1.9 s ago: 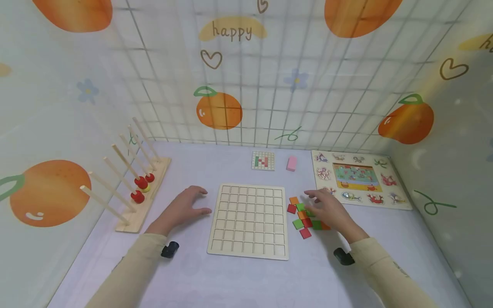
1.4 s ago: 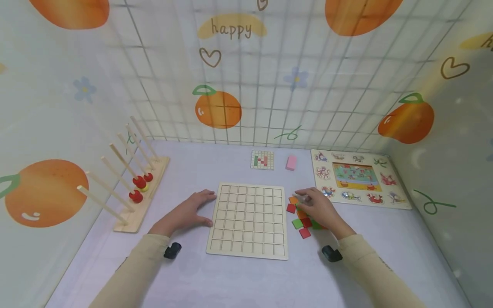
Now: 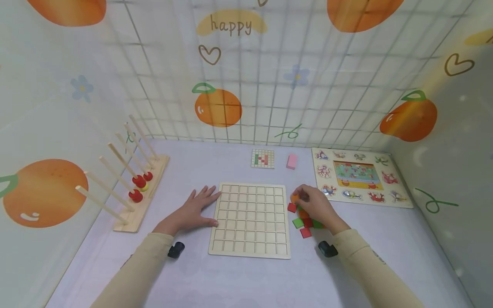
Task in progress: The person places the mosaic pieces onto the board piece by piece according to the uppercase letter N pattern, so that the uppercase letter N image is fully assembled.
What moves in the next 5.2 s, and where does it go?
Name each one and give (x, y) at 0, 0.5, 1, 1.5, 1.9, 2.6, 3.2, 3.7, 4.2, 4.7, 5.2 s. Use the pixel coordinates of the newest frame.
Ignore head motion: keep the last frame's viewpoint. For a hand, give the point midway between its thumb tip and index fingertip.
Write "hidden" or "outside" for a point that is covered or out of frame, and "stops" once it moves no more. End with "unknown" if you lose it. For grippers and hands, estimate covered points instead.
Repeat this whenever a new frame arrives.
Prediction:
orange square mosaic tile: (295, 198) (296, 197) (296, 197) (291, 199) (282, 204) (268, 206) (261, 206) stops
right hand: (293, 198) (293, 196) (295, 196) (290, 198) (281, 201) (267, 204) (260, 205) stops

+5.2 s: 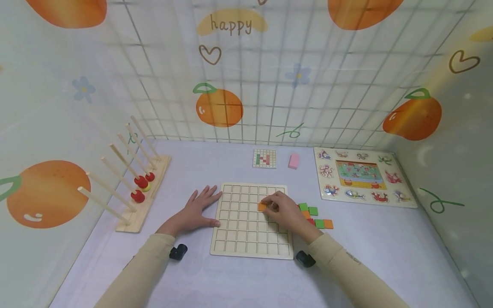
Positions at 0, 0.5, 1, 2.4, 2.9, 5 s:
orange square mosaic tile: (328, 223) (328, 223) (328, 223) (328, 223) (329, 223) (305, 216)
right hand: (261, 207) (265, 209) (277, 210) (321, 218) (324, 224) (304, 214)

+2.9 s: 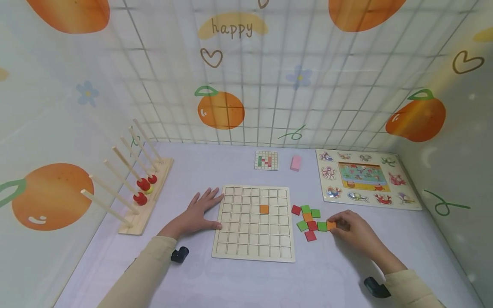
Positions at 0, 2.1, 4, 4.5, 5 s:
orange square mosaic tile: (331, 226) (307, 218) (266, 219) stops
right hand: (327, 227) (306, 217) (264, 218) stops

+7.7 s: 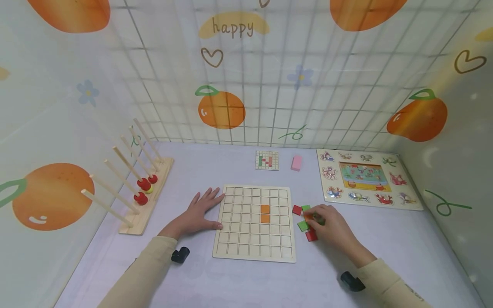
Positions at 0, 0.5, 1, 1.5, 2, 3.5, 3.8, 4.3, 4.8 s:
orange square mosaic tile: (308, 217) (308, 217) (308, 217) (309, 216) (308, 215) (284, 225) (277, 227) (270, 228) (264, 228)
right hand: (304, 219) (304, 218) (304, 218) (305, 217) (305, 215) (282, 225) (275, 226) (268, 227) (263, 229)

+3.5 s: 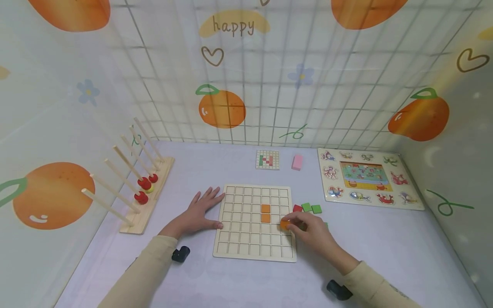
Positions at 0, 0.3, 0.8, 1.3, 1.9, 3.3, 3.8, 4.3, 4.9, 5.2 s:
orange square mosaic tile: (285, 225) (277, 227) (270, 228) (265, 228) stops
right hand: (283, 224) (276, 226) (268, 227) (264, 228) (263, 229) (273, 230) (289, 230) (302, 231) (306, 236) (306, 235)

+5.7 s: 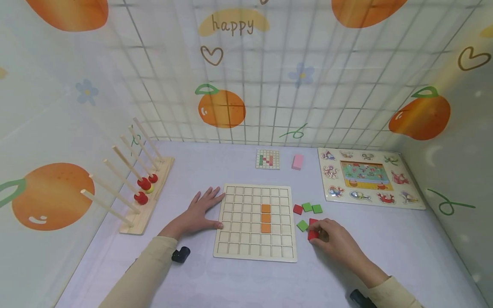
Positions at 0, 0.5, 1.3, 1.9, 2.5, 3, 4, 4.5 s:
red square mosaic tile: (313, 235) (312, 235) (305, 231) (293, 231) (280, 233) (272, 238) (266, 240) (266, 240)
right hand: (307, 236) (306, 238) (302, 230) (291, 230) (278, 232) (270, 237) (265, 240) (264, 240)

